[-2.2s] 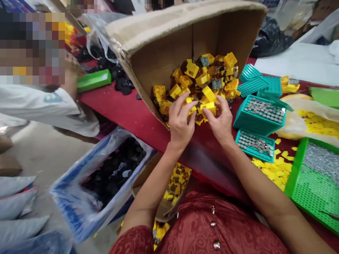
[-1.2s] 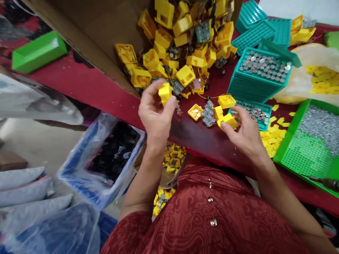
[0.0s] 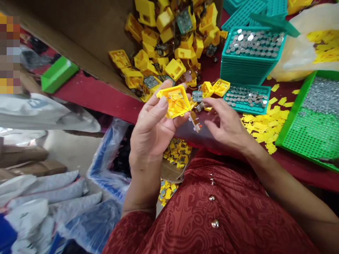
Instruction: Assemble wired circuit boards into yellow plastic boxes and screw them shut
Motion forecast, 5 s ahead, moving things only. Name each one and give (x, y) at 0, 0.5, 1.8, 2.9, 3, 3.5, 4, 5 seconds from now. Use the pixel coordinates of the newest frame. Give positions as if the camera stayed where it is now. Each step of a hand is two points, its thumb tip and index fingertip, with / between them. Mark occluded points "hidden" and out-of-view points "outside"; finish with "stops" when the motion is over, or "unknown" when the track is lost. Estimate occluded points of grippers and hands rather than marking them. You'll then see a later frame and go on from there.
yellow plastic box with wired circuit board: (175, 101) (195, 125) (191, 126) (202, 136) (202, 136) (203, 137) (212, 139) (221, 140)
left hand: (172, 100)/(178, 87) (202, 123)/(197, 116) (204, 135)/(195, 116) (195, 122)/(211, 129) (196, 120)/(210, 127) (203, 122)/(208, 134) (207, 123)/(216, 133) (219, 130)/(226, 131)
right hand: (205, 121)/(198, 104) (218, 131)/(216, 134) (220, 129)/(218, 125) (221, 124)/(222, 121) (222, 127)/(223, 124) (227, 138)/(225, 134) (223, 139)/(221, 138) (224, 142)/(224, 147)

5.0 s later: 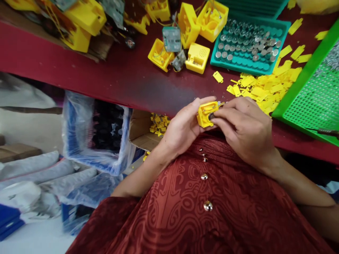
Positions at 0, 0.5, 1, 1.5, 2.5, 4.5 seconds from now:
yellow plastic box with wired circuit board: (208, 114) (205, 109) (202, 113) (189, 108) (201, 111) (250, 110)
left hand: (207, 100)/(216, 101) (222, 110)/(210, 99) (221, 115)/(208, 102) (188, 95)/(196, 94) (210, 121)/(207, 94) (265, 108)/(255, 93)
right hand: (213, 117)/(212, 122) (239, 107)/(231, 103) (221, 97)/(225, 96) (197, 112)/(190, 117) (211, 110)/(205, 115) unknown

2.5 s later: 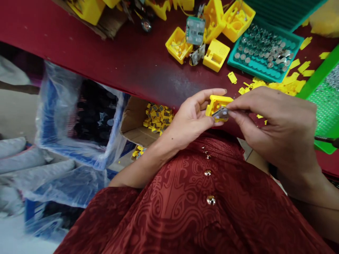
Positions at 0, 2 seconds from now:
yellow plastic box with wired circuit board: (219, 109) (261, 113)
left hand: (228, 119)/(225, 93) (277, 113)/(266, 99)

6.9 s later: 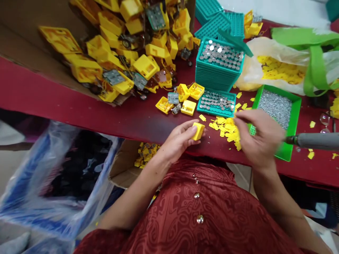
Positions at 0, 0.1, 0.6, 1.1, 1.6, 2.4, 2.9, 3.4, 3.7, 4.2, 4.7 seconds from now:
yellow plastic box with wired circuit board: (198, 131) (195, 130) (190, 125) (188, 126) (191, 122) (192, 123) (190, 124) (194, 123) (194, 122) (194, 121) (198, 131)
left hand: (201, 126)/(201, 122) (197, 123)/(200, 125) (186, 120)/(192, 116) (186, 119)/(191, 117) (191, 117)/(195, 115) (197, 122)/(195, 114) (190, 120)/(191, 115) (195, 121)/(195, 115) (197, 123)/(196, 115) (198, 124)/(197, 115) (200, 135)/(202, 124)
right hand: (232, 117)/(225, 118) (214, 109)/(209, 113) (209, 105)/(203, 104) (205, 105)/(203, 108) (194, 112)/(189, 114) (197, 122)/(195, 125) (205, 120)/(200, 116) (200, 118)/(205, 115) (193, 119)/(200, 119) (196, 121)/(196, 122) (199, 130)/(208, 127)

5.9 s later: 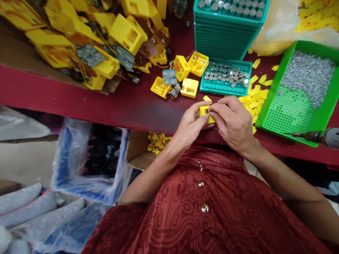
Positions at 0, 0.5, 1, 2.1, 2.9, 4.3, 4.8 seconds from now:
yellow plastic box with wired circuit board: (207, 114) (207, 114) (207, 111) (204, 108) (207, 112) (203, 108) (203, 108)
left hand: (211, 115)/(211, 105) (210, 114)/(212, 105) (208, 111)/(211, 102) (207, 109)/(205, 97) (211, 111)/(212, 103) (207, 114)/(206, 99) (209, 113)/(207, 100)
right hand: (211, 111)/(206, 111) (211, 114)/(209, 118) (214, 110)/(210, 111) (215, 104)/(206, 104) (210, 107)/(208, 111) stops

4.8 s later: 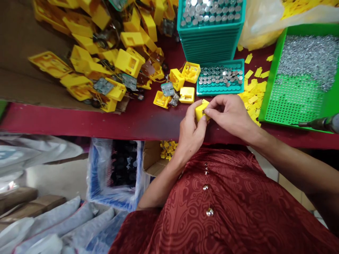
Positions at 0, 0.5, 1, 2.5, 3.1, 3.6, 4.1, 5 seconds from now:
yellow plastic box with wired circuit board: (202, 111) (204, 115) (203, 116) (202, 117) (205, 114) (209, 123) (213, 131) (212, 132)
right hand: (207, 112)/(206, 115) (210, 112)/(208, 116) (208, 113)/(207, 116) (206, 114)/(205, 116) (214, 110)/(203, 113) (208, 120)/(207, 124) (211, 127)/(209, 131) (211, 128)/(212, 128)

